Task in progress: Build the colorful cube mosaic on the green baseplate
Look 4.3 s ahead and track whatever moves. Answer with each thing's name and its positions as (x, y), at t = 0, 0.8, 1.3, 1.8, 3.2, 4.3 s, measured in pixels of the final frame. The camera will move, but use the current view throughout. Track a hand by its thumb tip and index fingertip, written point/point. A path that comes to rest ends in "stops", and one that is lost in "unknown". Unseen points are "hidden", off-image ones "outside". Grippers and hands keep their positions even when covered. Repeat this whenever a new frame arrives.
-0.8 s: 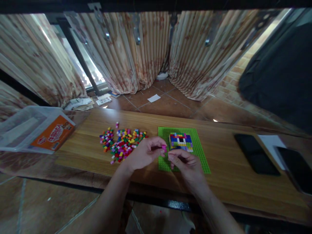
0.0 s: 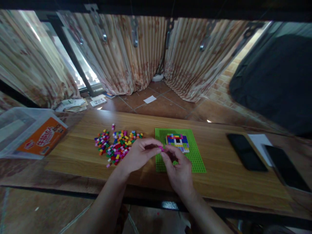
small pink brick: (161, 149) (187, 149) (185, 149) (184, 147) hidden hidden
left hand: (162, 149)/(163, 148) (166, 144)/(168, 139) (168, 146)/(171, 141) (168, 146)/(171, 141) (121, 136)/(125, 132) (172, 146)/(170, 145)
right hand: (164, 154)/(163, 149) (190, 149)/(186, 150) (186, 148)/(187, 145) (185, 143)/(185, 139) (187, 144)/(186, 145) (190, 148)/(186, 146)

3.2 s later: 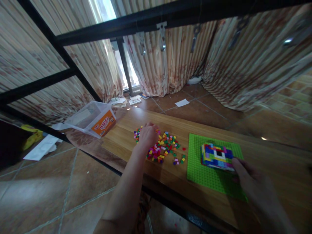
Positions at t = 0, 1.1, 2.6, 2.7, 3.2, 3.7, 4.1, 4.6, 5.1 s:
small pink brick: hidden (211, 155) (229, 164) (229, 164) (228, 164) (233, 168) stops
left hand: (156, 133)/(159, 130) (214, 155)/(211, 154) (208, 156)/(207, 149) (208, 156)/(206, 149) (207, 157)/(206, 150) (209, 159)/(211, 149) (174, 141)/(177, 141) (146, 150)/(151, 150) (149, 150)/(153, 151)
right hand: (232, 159)/(228, 160) (242, 165)/(235, 161) (232, 165)/(234, 166) (232, 165)/(235, 166) (232, 165)/(237, 167) (246, 160)/(240, 163) (237, 162)/(235, 162) stops

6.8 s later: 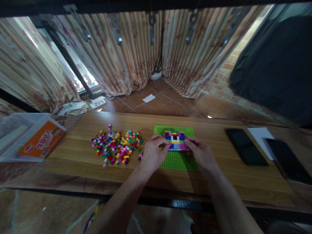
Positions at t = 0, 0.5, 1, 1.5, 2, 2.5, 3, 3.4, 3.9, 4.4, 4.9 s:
small pink brick: hidden hidden hidden hidden hidden hidden hidden hidden (143, 146) (150, 150) (144, 148)
left hand: (168, 144)/(171, 147) (168, 146)/(170, 150) (158, 143)/(161, 144) (125, 137)/(130, 138) (116, 159)/(118, 160) (120, 158)/(123, 157) (119, 167)/(121, 163) (121, 157)/(121, 157) (142, 148)/(142, 148) (152, 151)/(150, 151) (144, 147)/(146, 149)

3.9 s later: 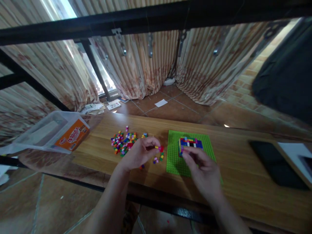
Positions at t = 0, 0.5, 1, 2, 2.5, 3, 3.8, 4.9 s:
small pink brick: (161, 149) (168, 154) (161, 151) (165, 155) (164, 154) (167, 158) (186, 151) (187, 152)
left hand: (161, 151)/(159, 151) (171, 155)/(169, 155) (162, 150)/(163, 152) (160, 151)/(160, 152) (155, 150)/(161, 151) (167, 154)/(170, 159) (184, 152)/(186, 154) (185, 151)/(188, 156)
right hand: (186, 153)/(185, 150) (169, 154)/(168, 154) (164, 154)/(162, 151) (165, 152)/(165, 152) (164, 153)/(163, 152) (168, 156)/(166, 158) (211, 148)/(209, 147) (205, 150)/(199, 147)

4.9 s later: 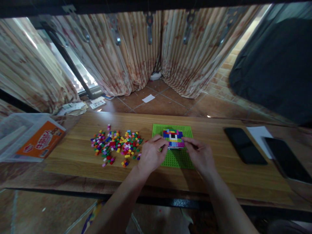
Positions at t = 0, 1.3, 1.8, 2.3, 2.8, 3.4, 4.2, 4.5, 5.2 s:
left hand: (166, 145)/(169, 149) (171, 145)/(172, 146) (165, 145)/(167, 147) (164, 146)/(167, 147) (166, 144)/(167, 148) (166, 145)/(168, 150) (128, 153)/(133, 155) (118, 147)/(123, 147) (110, 153)/(116, 152)
right hand: (185, 141)/(180, 139) (173, 144)/(173, 142) (170, 144)/(170, 143) (186, 138)/(185, 137) (181, 139)/(182, 136) (180, 140)/(182, 137) (180, 141)/(183, 138) (180, 142)/(183, 138) (179, 143)/(181, 139)

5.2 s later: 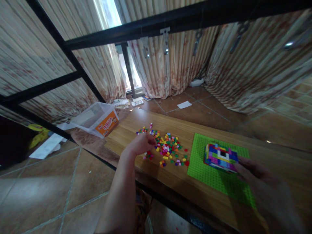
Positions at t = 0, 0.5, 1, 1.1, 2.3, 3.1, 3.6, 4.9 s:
small pink brick: hidden hidden hidden (166, 149) (212, 156) (212, 156) (211, 152) hidden
left hand: (151, 147)/(156, 148) (152, 144)/(156, 145) (160, 154)/(160, 156) (161, 153)/(161, 156) (212, 159)/(213, 160) (216, 159)/(213, 158) (216, 150)/(211, 153) (216, 164)/(211, 154)

